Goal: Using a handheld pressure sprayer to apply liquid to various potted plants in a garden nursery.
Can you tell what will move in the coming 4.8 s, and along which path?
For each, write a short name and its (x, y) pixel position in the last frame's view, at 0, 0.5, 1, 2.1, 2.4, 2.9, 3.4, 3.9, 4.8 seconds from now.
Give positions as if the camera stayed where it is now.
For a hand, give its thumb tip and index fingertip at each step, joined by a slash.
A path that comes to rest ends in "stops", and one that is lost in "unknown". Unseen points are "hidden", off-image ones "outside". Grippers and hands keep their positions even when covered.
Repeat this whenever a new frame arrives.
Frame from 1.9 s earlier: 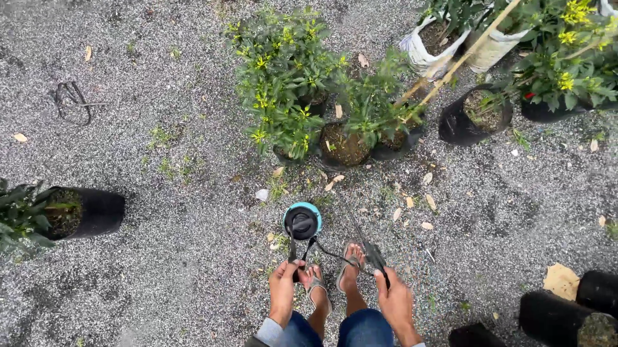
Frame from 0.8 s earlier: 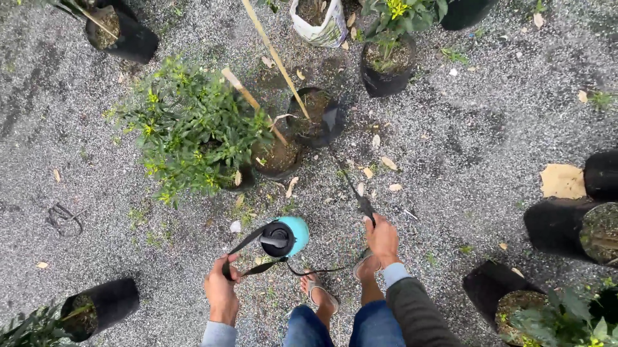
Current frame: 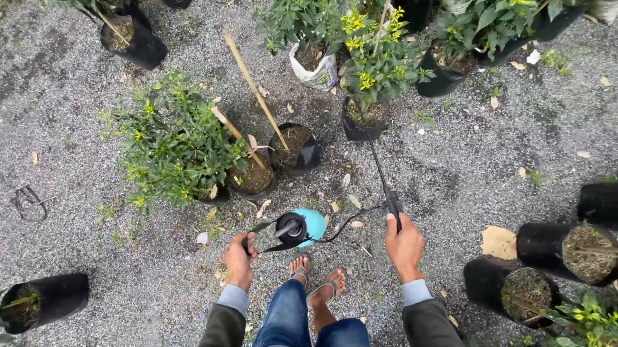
turquoise pressure sprayer tank: (300, 227) (307, 204) (321, 181) (316, 182) (323, 179) (322, 178) (315, 178) (303, 176) (292, 189)
black spray wand: (384, 185) (387, 199) (382, 165) (416, 142) (413, 168) (342, 112) (338, 126) (448, 64) outside
left hand: (244, 234)/(253, 233) (270, 207)/(279, 209) (284, 189)/(293, 194) (305, 192)/(310, 196) (307, 196)/(312, 199) (314, 209)/(320, 214) (313, 208)/(321, 211) (304, 190)/(311, 191) (292, 203)/(300, 202)
right hand: (392, 217)/(395, 221) (388, 227)/(374, 226) (381, 193)/(369, 191) (429, 186)/(436, 192) (425, 205)/(411, 208) (351, 135)/(343, 139) (354, 144)/(345, 152) (461, 104)/(458, 124) (345, 7)/(360, 9)

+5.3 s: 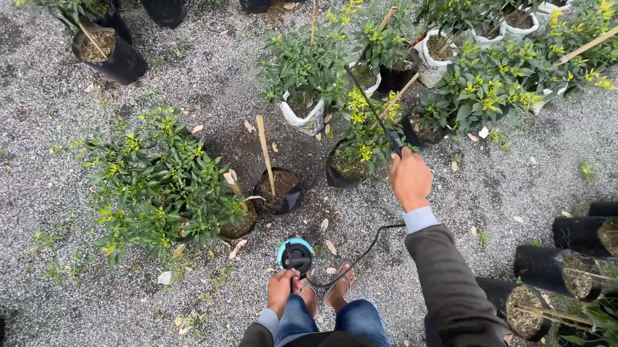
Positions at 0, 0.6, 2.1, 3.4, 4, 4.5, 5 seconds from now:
turquoise pressure sprayer tank: (295, 256) (316, 254) (471, 207) (494, 188) (531, 184) (530, 177) (481, 187)
black spray wand: (379, 118) (427, 236) (491, 191) (492, 187) (536, 193) (583, 192) outside
left hand: (294, 273)/(300, 275) (303, 265)/(310, 267) (436, 194)/(440, 199) (472, 180)/(471, 184) (502, 176)/(501, 176) (501, 177)/(507, 181) (475, 186)/(479, 192)
right hand: (394, 155)/(402, 159) (443, 283)/(445, 287) (499, 214)/(483, 213) (503, 211)/(492, 212) (545, 200)/(536, 203) (593, 202)/(587, 197) outside

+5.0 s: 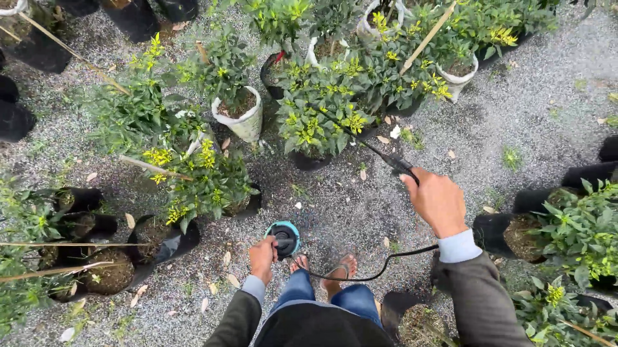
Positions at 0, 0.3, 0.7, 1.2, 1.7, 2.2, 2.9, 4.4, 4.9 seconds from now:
turquoise pressure sprayer tank: (283, 239) (270, 245) (270, 247) (320, 229) (378, 196) (408, 189) (396, 192) (396, 186) (436, 161)
black spray wand: (379, 154) (367, 140) (435, 181) (467, 143) (434, 176) (410, 174) (422, 165) (520, 115) (492, 135)
left hand: (274, 239)/(279, 245) (259, 248)/(264, 254) (258, 249)/(261, 255) (297, 229)/(303, 234) (339, 206)/(342, 207) (372, 194)/(377, 201) (376, 197)/(376, 203) (382, 185)/(385, 190) (404, 160)/(410, 165)
right hand: (401, 179)/(410, 177) (408, 167)/(416, 167) (457, 227)/(473, 223) (470, 186)/(468, 194) (447, 206)/(447, 219) (417, 196)/(405, 196) (430, 188)/(423, 192) (518, 155)/(507, 166) (502, 163)/(487, 167)

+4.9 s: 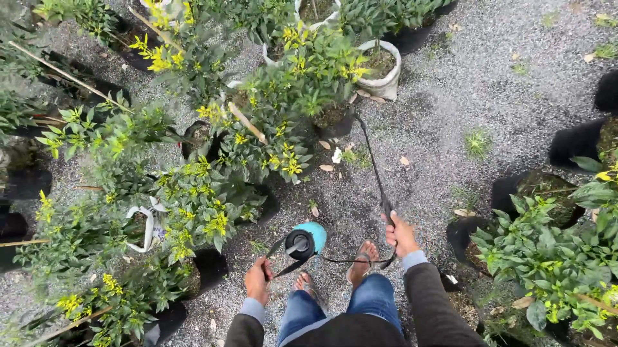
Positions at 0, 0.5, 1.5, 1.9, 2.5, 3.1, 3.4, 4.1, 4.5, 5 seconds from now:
turquoise pressure sprayer tank: (305, 241) (331, 211) (325, 211) (320, 197) (349, 157) (401, 106) (420, 94) (425, 95) (436, 86) (434, 89)
black spray wand: (378, 178) (364, 163) (379, 80) (388, 82) (446, 49) (437, 84) (446, 71) (477, 44) (480, 47) (519, 0)
left hand: (263, 258)/(270, 262) (293, 238)/(298, 243) (317, 207)/(321, 210) (315, 197)/(321, 201) (333, 172)/(337, 174) (369, 129)/(375, 130) (384, 111)/(391, 114) (401, 103)/(404, 108) (407, 96)/(414, 98) (407, 90)/(413, 91)
right hand: (393, 211)/(381, 216) (375, 190)/(364, 195) (407, 130)/(415, 129) (419, 114)/(425, 118) (462, 82)/(462, 95) (458, 108)/(449, 113) (465, 94)/(456, 98) (502, 67)/(491, 78) (486, 75)/(477, 75) (527, 32)/(525, 49)

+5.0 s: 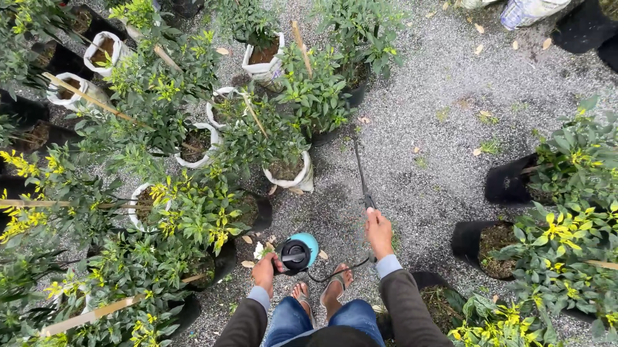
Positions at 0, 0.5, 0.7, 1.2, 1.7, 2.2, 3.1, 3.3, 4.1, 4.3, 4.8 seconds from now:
turquoise pressure sprayer tank: (299, 253) (296, 254) (298, 247) (299, 220) (333, 170) (372, 137) (386, 129) (388, 128) (390, 129) (391, 128) (385, 128)
black spray wand: (362, 178) (360, 165) (363, 155) (389, 122) (380, 124) (402, 123) (425, 101) (442, 91) (414, 117) (406, 98) (447, 75)
left hand: (273, 254)/(277, 259) (274, 246)/(277, 250) (272, 239)/(277, 243) (286, 226)/(290, 228) (305, 193)/(311, 195) (337, 155)/(344, 158) (358, 142)/(364, 142) (362, 140)/(366, 141) (367, 143)/(373, 144) (367, 144)/(374, 144) (365, 129)/(371, 130)
right hand: (370, 210)/(369, 226) (378, 191)/(385, 203) (378, 183)/(386, 182) (407, 156)/(409, 172) (388, 149)/(381, 150) (416, 134)/(406, 141) (439, 122)/(429, 126) (453, 120)/(442, 126) (427, 134)/(418, 137) (419, 110)/(409, 115) (469, 99)/(455, 107)

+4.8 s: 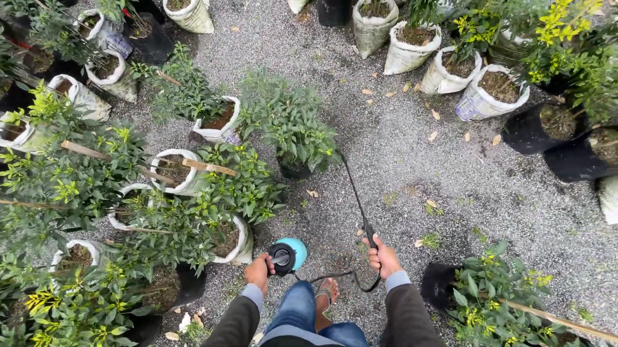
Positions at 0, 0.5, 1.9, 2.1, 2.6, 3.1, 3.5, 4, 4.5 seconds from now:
turquoise pressure sprayer tank: (287, 256) (298, 236) (349, 114) (350, 96) (335, 56) (294, 18) (266, 0) (236, 6) (209, 15)
black spray wand: (359, 204) (338, 129) (336, 28) (323, 26) (268, 20) (246, 3) outside outside outside
left hand: (266, 255)/(272, 258) (286, 234)/(291, 237) (356, 134)/(361, 127) (360, 111)/(361, 105) (347, 75)/(348, 68) (320, 23)/(319, 18) (280, 14)/(279, 8) (253, 10)/(251, 4) (233, 6)/(230, 4)
right hand: (375, 236)/(363, 240) (374, 141)/(380, 143) (357, 0)/(365, 6) (343, 2)/(350, 11) (283, 10)/(287, 16) outside outside outside outside

